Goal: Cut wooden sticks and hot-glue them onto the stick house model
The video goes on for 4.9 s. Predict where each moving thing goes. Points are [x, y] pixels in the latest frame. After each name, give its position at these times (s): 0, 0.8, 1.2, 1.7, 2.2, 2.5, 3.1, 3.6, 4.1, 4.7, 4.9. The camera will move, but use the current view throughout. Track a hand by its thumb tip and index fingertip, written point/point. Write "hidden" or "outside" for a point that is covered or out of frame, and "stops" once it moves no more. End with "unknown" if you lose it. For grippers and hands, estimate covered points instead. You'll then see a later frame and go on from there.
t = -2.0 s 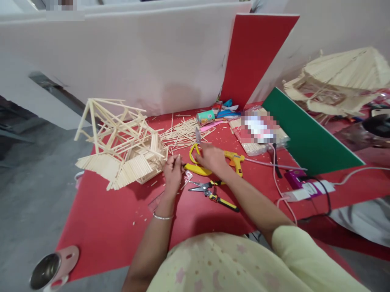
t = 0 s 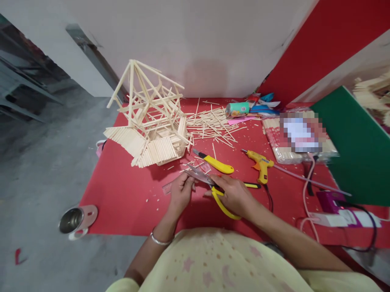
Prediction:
scissors with yellow and red handles: [214, 187] [217, 187] [217, 183] [217, 184] [217, 187] [217, 186] [218, 187] [216, 143] [210, 138] stops
short wooden stick: [190, 174] [191, 175] [195, 173] [192, 173] hidden hidden hidden [192, 171] [189, 172] [199, 176] [197, 172]
left hand: [194, 176]/[196, 183] [195, 175]/[196, 183] [195, 174]/[197, 176] [193, 175]/[193, 176] [194, 177]/[194, 183] [194, 178]/[193, 186] [194, 179]/[193, 186] [192, 170]/[191, 172] [190, 167]/[189, 170] [200, 173]/[202, 176] [202, 172]/[202, 173]
right hand: [207, 193]/[208, 179] [210, 194]/[210, 178] [209, 189]/[212, 178] [210, 194]/[212, 175] [210, 197]/[211, 179] [211, 196]/[211, 180] [212, 195]/[213, 181] [218, 148]/[222, 140] [211, 151]/[208, 148] [207, 187]/[198, 182] [249, 167]/[248, 162]

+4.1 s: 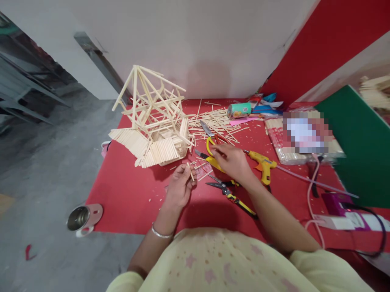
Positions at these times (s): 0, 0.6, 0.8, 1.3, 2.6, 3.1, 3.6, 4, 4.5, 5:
scissors with yellow and red handles: [212, 137] [212, 137] [212, 137] [212, 137] [212, 137] [212, 137] [226, 177] [222, 179] stops
short wooden stick: [191, 172] [201, 176] [199, 172] [188, 161] [198, 169] [198, 167] [200, 167] [198, 170] stops
left hand: [192, 167]/[191, 171] [202, 173]/[204, 176] [204, 172]/[204, 173] [194, 168]/[194, 169] [199, 169]/[199, 169] [198, 167]/[200, 170] [200, 167]/[201, 167] [199, 171]/[202, 174] [197, 173]/[201, 176] [197, 171]/[199, 177]
right hand: [213, 152]/[210, 148] [209, 186]/[200, 182] [251, 167]/[250, 162] [262, 173]/[266, 171] [215, 160]/[218, 157] [218, 147]/[220, 136] [221, 187]/[222, 168] [216, 188]/[215, 169] stops

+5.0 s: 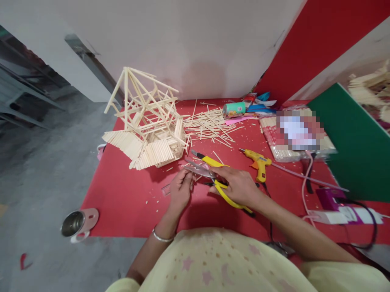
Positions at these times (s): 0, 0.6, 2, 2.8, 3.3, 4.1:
yellow hot glue gun: [258, 161] [258, 161] [285, 154] [192, 127] stops
scissors with yellow and red handles: [216, 179] [218, 171] [198, 144] stops
short wooden stick: [191, 171] [196, 169] [176, 158] [174, 155] stops
left hand: [192, 172]/[195, 178] [193, 171]/[196, 169] [180, 166]/[179, 168] [177, 162]/[177, 165] stops
right hand: [210, 189]/[210, 170] [214, 176]/[216, 166] [267, 169]/[270, 160] [194, 138]/[201, 124] stops

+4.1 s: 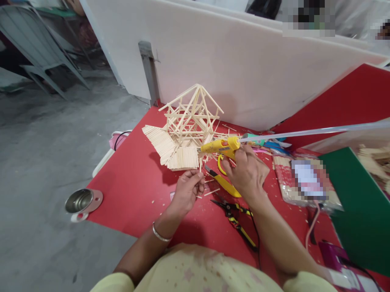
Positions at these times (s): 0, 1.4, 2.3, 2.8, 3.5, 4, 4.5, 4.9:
yellow hot glue gun: [224, 146] [227, 155] [237, 156] [236, 155] [227, 149] stops
right hand: [227, 157]/[233, 146] [230, 164]/[237, 158] [234, 165]/[245, 159] [234, 165]/[244, 159] [227, 160]/[237, 151] stops

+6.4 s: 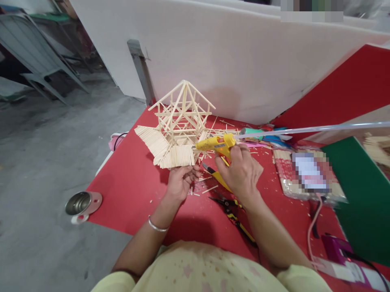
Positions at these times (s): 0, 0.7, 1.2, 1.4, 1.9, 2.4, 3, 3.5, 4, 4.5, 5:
yellow hot glue gun: [220, 144] [258, 162] [271, 188] [265, 186] [265, 187] [267, 189] stops
short wooden stick: hidden hidden hidden hidden hidden [216, 191] [211, 183] [201, 162] [197, 157] [196, 158] [201, 173]
left hand: [193, 168]/[195, 168] [201, 179]/[200, 174] [202, 186]/[204, 188] [204, 182]/[205, 183] [203, 184]/[204, 185] [211, 191]/[206, 195] [193, 179]/[192, 194] [199, 174]/[200, 172] [195, 162]/[197, 162] [194, 161]/[198, 161] [203, 176]/[204, 174]
right hand: [220, 154]/[230, 145] [251, 171]/[265, 171] [273, 200]/[276, 198] [270, 196]/[276, 195] [266, 195]/[269, 186] [226, 190]/[222, 185] [221, 191]/[218, 195] [205, 171]/[199, 172] [200, 165]/[194, 168] [199, 164]/[194, 170] [207, 184]/[202, 187]

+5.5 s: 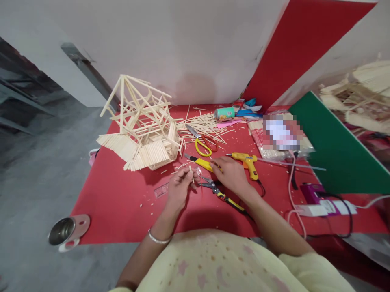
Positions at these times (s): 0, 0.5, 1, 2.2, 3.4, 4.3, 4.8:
black and yellow snips: [218, 190] [218, 190] [238, 203] [218, 185] [216, 182] stops
left hand: [193, 171]/[194, 172] [192, 169]/[194, 172] [192, 171]/[191, 172] [196, 176]/[200, 179] [196, 173]/[199, 179] [198, 173]/[200, 174] [196, 173]/[200, 175]
right hand: [213, 164]/[212, 163] [225, 204]/[224, 179] [246, 214]/[237, 202] [224, 199]/[213, 180] [222, 194]/[213, 171] stops

